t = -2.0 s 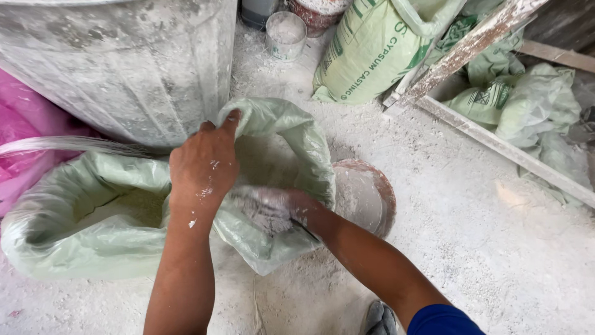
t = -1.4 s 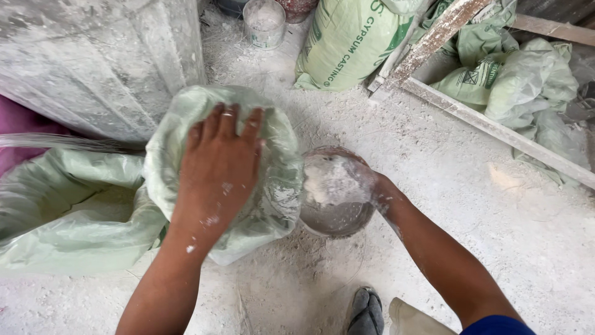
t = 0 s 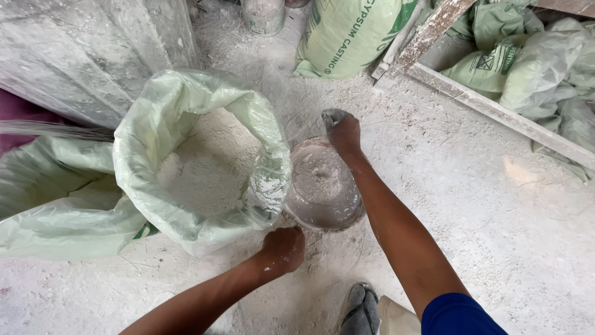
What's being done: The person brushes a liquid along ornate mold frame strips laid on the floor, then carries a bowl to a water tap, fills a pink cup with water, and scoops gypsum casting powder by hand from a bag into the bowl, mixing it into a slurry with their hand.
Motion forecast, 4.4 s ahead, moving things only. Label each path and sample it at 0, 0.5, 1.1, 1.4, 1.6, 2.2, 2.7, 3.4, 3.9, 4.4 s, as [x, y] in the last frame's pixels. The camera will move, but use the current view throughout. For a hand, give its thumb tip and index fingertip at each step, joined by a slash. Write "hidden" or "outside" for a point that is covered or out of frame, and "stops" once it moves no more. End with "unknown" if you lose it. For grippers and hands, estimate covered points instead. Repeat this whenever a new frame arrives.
orange plaster-coated mixing bowl: [324, 183] [324, 183] [324, 183] [324, 183] [324, 183] [324, 183] [329, 181] [558, 306] hidden outside
left hand: [300, 243]/[293, 231] [299, 242]/[288, 238] [276, 259]/[268, 250] [257, 254]/[253, 251] [257, 264]/[252, 265] [313, 218]/[309, 221] [307, 211]/[307, 212] [437, 300]/[432, 305] outside outside
right hand: [324, 116]/[322, 119] [322, 186]/[323, 184] [208, 159]/[213, 141] [206, 166]/[205, 172] [241, 152]/[235, 164] [337, 170]/[343, 165] [345, 155]/[358, 158] outside outside outside

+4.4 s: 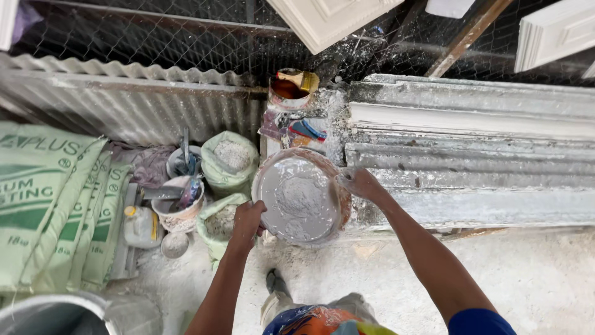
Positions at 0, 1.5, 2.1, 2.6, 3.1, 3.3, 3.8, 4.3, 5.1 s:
orange plaster-coated mixing bowl: [300, 196] [282, 193] stops
long ornate brown mold strip: [474, 166] [474, 166] [506, 170] [517, 172] [522, 191] [511, 205] [506, 223] [515, 220] [521, 202]
left hand: [264, 204]/[266, 211] [418, 145]/[411, 137] [437, 169]/[416, 143] [448, 174]/[437, 143] [461, 196]/[455, 194] [454, 219]/[452, 216] [431, 246]/[434, 245] [463, 195]/[454, 187] [460, 162]/[451, 171]
right hand: [331, 175]/[340, 181] [431, 192]/[433, 195] [491, 195]/[487, 191] [526, 198]/[517, 193] [571, 191]/[556, 197] [565, 200]/[544, 206] [530, 230]/[522, 233] [574, 233]/[552, 234] [593, 207]/[577, 206]

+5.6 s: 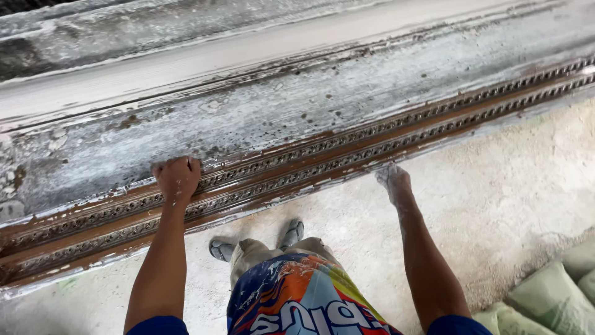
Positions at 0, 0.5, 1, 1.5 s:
long ornate brown mold strip: [316, 160] [286, 168] [206, 181] [206, 181]
left hand: [196, 149]/[191, 160] [196, 150]/[191, 150] [67, 291]/[53, 295] outside
right hand: [388, 151]/[374, 153] [379, 155]/[372, 157] [248, 195]/[252, 198] outside

